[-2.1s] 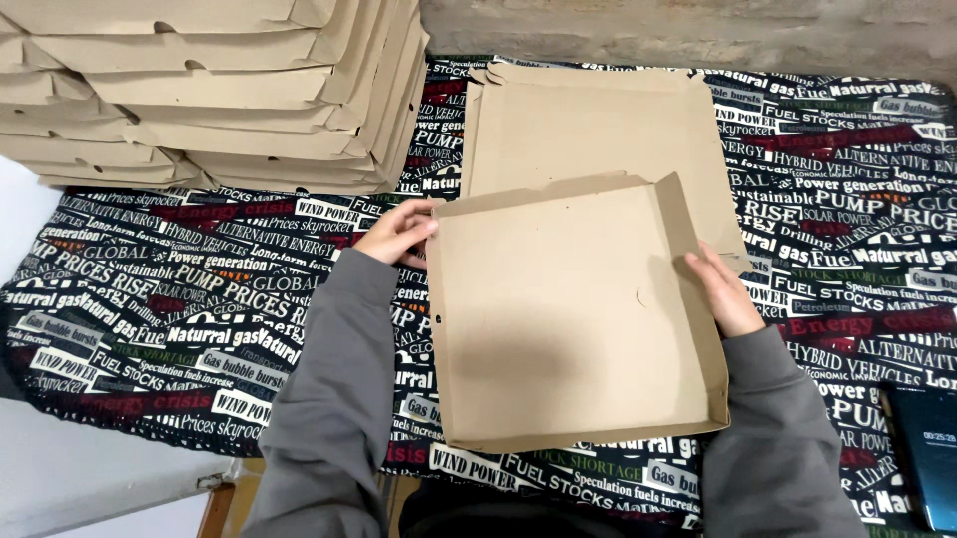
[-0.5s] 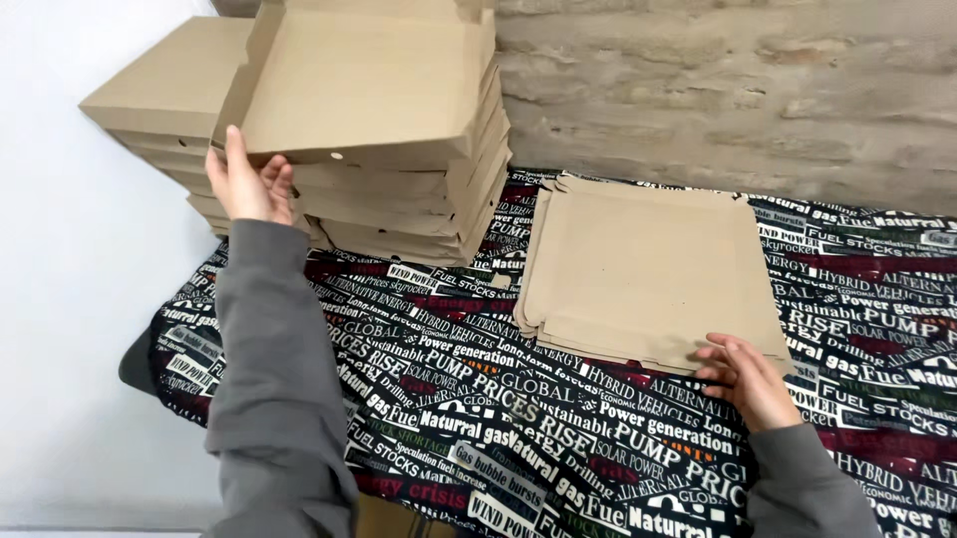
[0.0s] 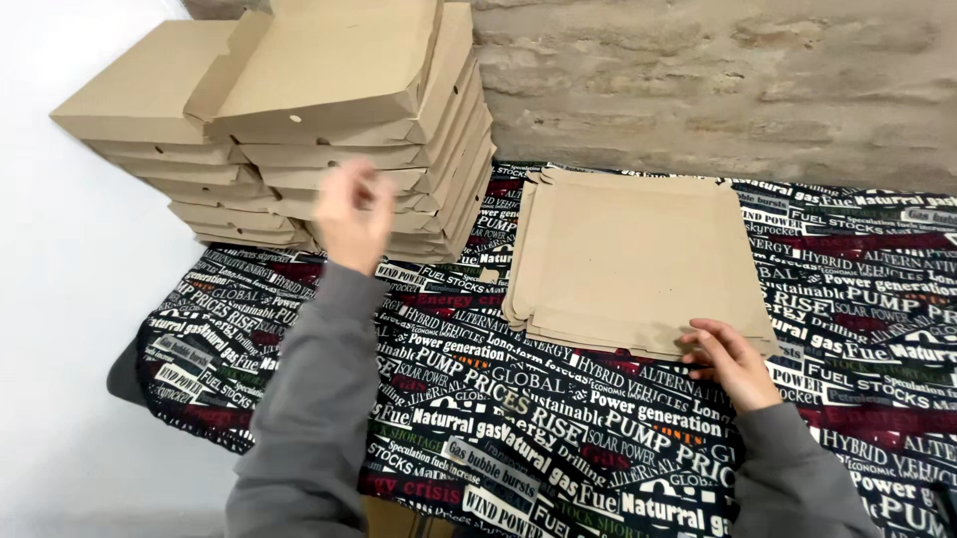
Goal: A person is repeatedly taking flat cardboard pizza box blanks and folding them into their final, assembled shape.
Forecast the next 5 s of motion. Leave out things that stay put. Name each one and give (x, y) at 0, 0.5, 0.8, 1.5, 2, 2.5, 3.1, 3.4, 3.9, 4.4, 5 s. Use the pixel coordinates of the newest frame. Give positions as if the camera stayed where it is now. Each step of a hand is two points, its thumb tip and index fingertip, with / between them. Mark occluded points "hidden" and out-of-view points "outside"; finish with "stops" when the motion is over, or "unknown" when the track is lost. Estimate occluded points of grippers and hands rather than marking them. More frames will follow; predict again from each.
cardboard pizza box base: (640, 260) (640, 260) (662, 260) (642, 257) (605, 294) (594, 269) (603, 265) stops
left hand: (384, 178)/(372, 164) (514, 299)/(529, 296) (538, 294)/(544, 295) (560, 348)/(553, 342) (518, 319)/(532, 300) (549, 339)/(542, 334) (510, 339)/(511, 331) (523, 329)/(522, 326) (531, 330)/(533, 328) (533, 334)/(532, 327) (534, 332)/(525, 333)
right hand: (702, 333)/(693, 323) (693, 345)/(690, 329) (685, 347)/(687, 324) (665, 358)/(670, 354) (717, 339)/(702, 364) (669, 373)/(677, 341) (678, 365)/(685, 370) stops

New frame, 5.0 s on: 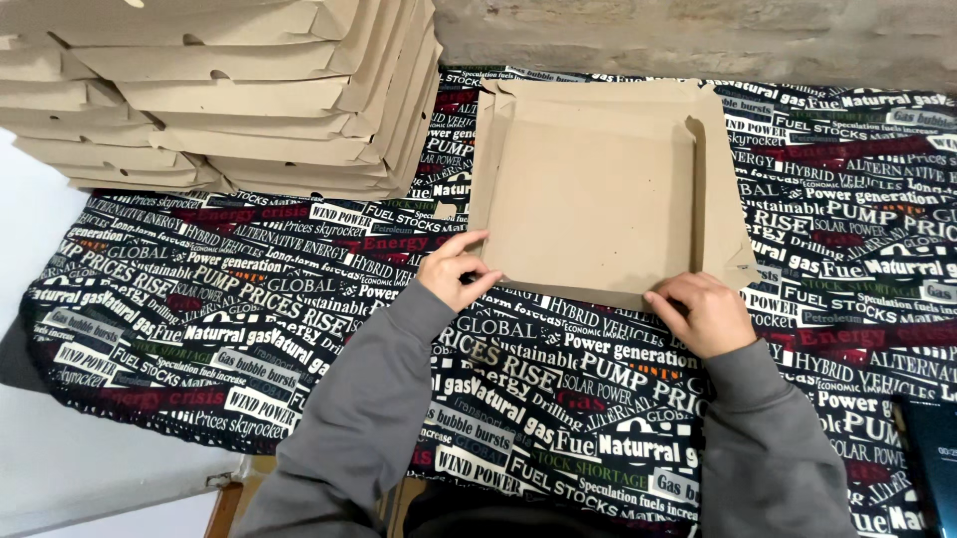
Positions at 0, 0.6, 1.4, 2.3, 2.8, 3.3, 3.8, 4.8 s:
cardboard pizza box lid: (176, 3) (176, 3) (176, 3) (176, 3) (176, 3) (176, 3) (176, 3) outside
cardboard pizza box base: (592, 199) (592, 202) (593, 347) (596, 357) (599, 362) (588, 357) (606, 326) (582, 273)
left hand: (498, 270)/(488, 272) (495, 284)/(487, 275) (446, 414)/(437, 416) (452, 421)/(441, 415) (453, 419)/(448, 411) (451, 417)/(446, 409) (462, 410)/(458, 407) outside
right hand: (646, 296)/(656, 304) (642, 302)/(648, 288) (712, 270)/(729, 253) (743, 251)/(727, 241) (749, 255)/(715, 236) (729, 253)/(729, 257) (790, 245)/(750, 229) (747, 245)/(746, 234)

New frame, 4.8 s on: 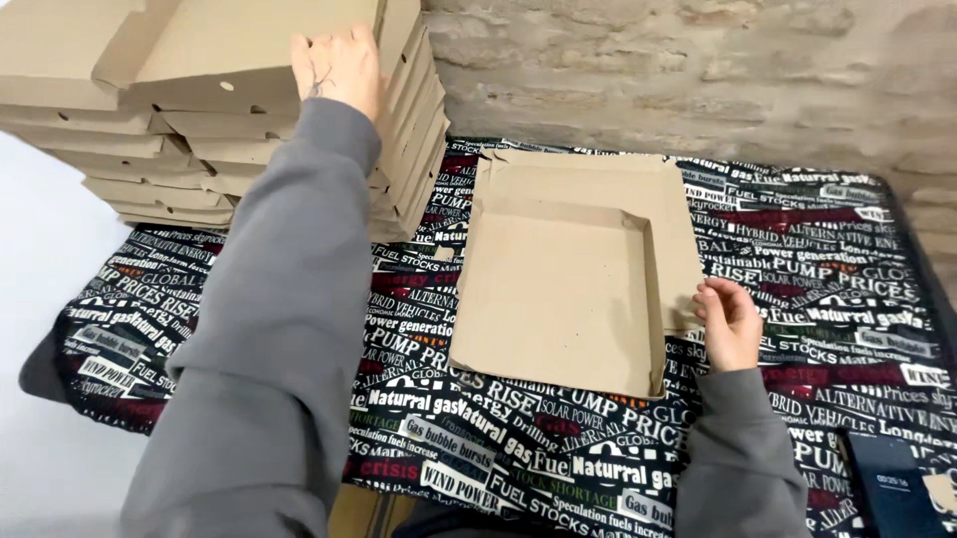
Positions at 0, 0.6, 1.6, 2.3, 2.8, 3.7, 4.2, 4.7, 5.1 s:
cardboard pizza box lid: (254, 30) (327, 91) (570, 282) (559, 296) (554, 324) (513, 367) (532, 354) (531, 330) (374, 254)
left hand: (387, 77)/(358, 55) (302, 166)/(168, 129) (472, 355)/(451, 356) (484, 380)/(458, 342) (442, 303)/(445, 302) (406, 260)/(403, 271) (427, 299)/(429, 282) (415, 402)/(406, 323) (263, 363)/(262, 281)
right hand: (707, 290)/(707, 282) (710, 289)/(708, 278) (646, 361)/(663, 360) (655, 357)/(664, 356) (648, 416)/(652, 381) (629, 434)/(635, 398) (649, 425)/(649, 391) (661, 415)/(660, 378) (651, 413)/(641, 357)

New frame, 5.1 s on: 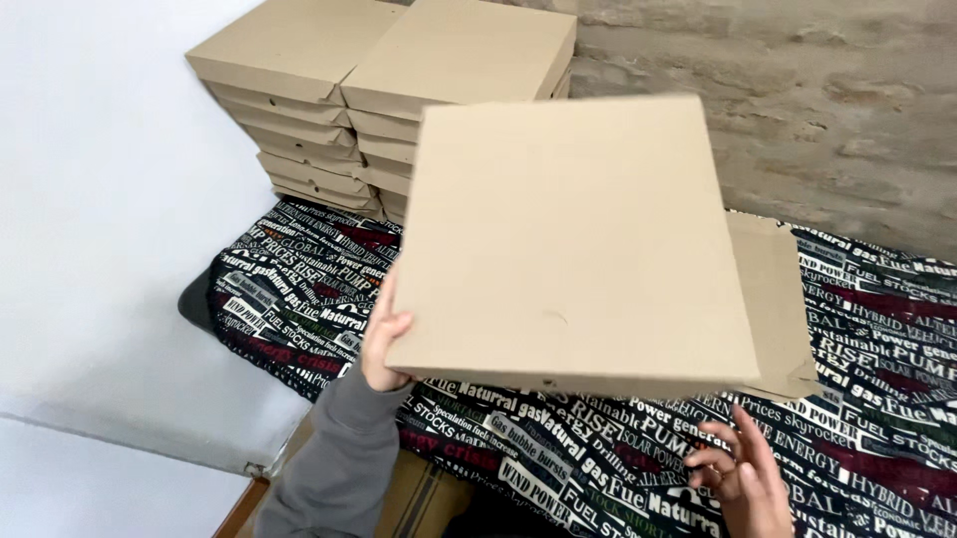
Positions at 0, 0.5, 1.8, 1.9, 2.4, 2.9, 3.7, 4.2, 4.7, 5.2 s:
cardboard pizza box lid: (568, 236) (292, 54) (394, 36) stops
cardboard pizza box lid: (770, 299) (770, 299) (770, 299) (770, 299) (701, 288) (712, 323) (675, 297) (676, 288) stops
left hand: (409, 318)/(416, 251) (314, 100)/(252, 118) (400, 49)/(385, 21) (500, 127)/(508, 116) (570, 309)/(572, 316) (642, 382)/(654, 386) (563, 331)/(564, 297) (556, 297)/(545, 304) (555, 300)/(551, 278) (559, 299)/(559, 287)
right hand: (740, 461)/(734, 405) (697, 475)/(699, 441) (680, 478)/(678, 454) (680, 480)/(677, 455) (687, 491)/(682, 463) (717, 428)/(700, 433) (799, 356)/(807, 337) (747, 440)/(764, 342) (761, 370)/(769, 372) (739, 376)/(745, 377)

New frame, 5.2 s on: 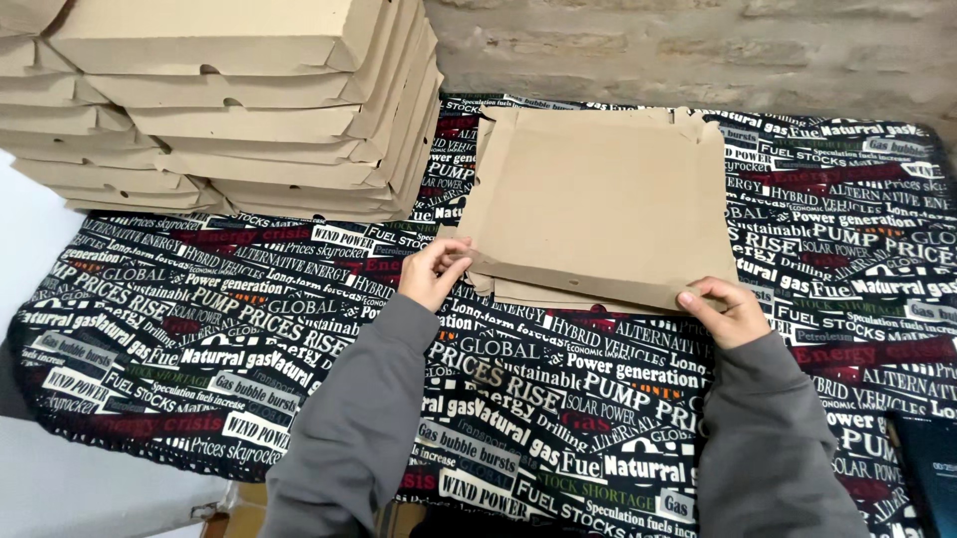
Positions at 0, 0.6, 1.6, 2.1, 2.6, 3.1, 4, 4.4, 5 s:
cardboard pizza box lid: (601, 212) (602, 209) (615, 295) (621, 297) (622, 295) (589, 146) outside (270, 25) (270, 25)
cardboard pizza box base: (595, 147) (595, 147) (595, 147) (595, 147) (595, 147) (595, 147) (595, 147) (595, 147) (607, 219)
left hand: (470, 261)/(467, 247) (484, 276)/(480, 255) (456, 302)/(458, 295) (460, 303)/(463, 294) (464, 302)/(465, 292) (390, 247)/(384, 239) (105, 51)/(70, 12) (183, 58)/outside (482, 286)/(474, 273)
right hand: (673, 296)/(679, 295) (671, 303)/(676, 306) (797, 265)/(797, 246) (826, 265)/(788, 250) (832, 269)/(794, 245) (783, 258)/(752, 249) (704, 270)/(697, 258) (697, 274)/(691, 261) (654, 299)/(659, 278)

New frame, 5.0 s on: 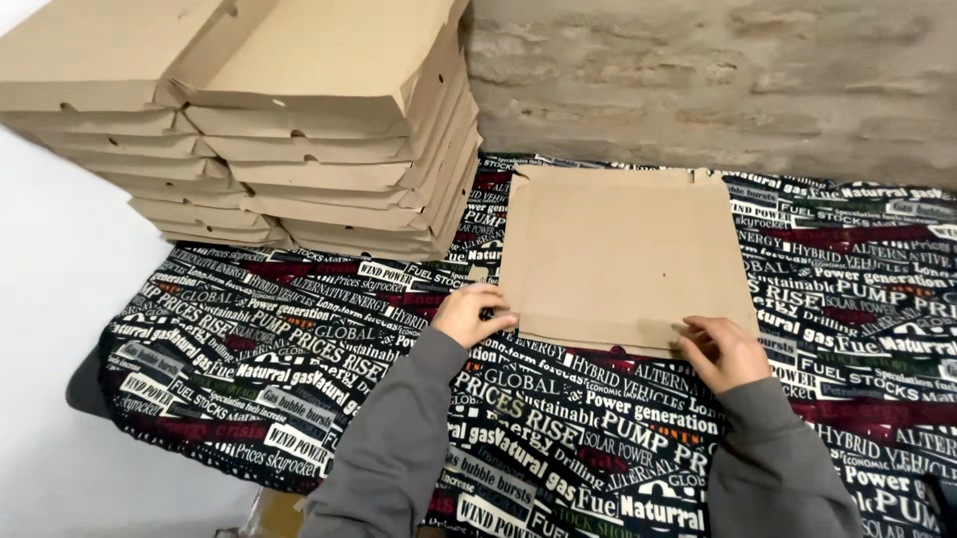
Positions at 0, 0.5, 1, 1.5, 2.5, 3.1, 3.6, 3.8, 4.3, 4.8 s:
cardboard pizza box base: (628, 257) (640, 257) (647, 264) (646, 266) (606, 298) (599, 290) (605, 283) (608, 285) (608, 291) (618, 300)
left hand: (513, 319)/(507, 307) (514, 300)/(514, 309) (549, 331)/(554, 329) (547, 333)/(544, 333) (466, 269)/(454, 261) (478, 328)/(481, 314) (495, 314)/(488, 304) (499, 314)/(495, 284) (491, 291)/(482, 270) (504, 321)/(505, 307)
right hand: (681, 342)/(686, 321) (645, 355)/(644, 331) (656, 339)/(660, 336) (652, 344)/(659, 342) (761, 306)/(735, 306) (651, 395)/(653, 355) (652, 375)/(645, 371) (651, 377)/(645, 372) (680, 339)/(691, 328) (725, 356)/(734, 336)

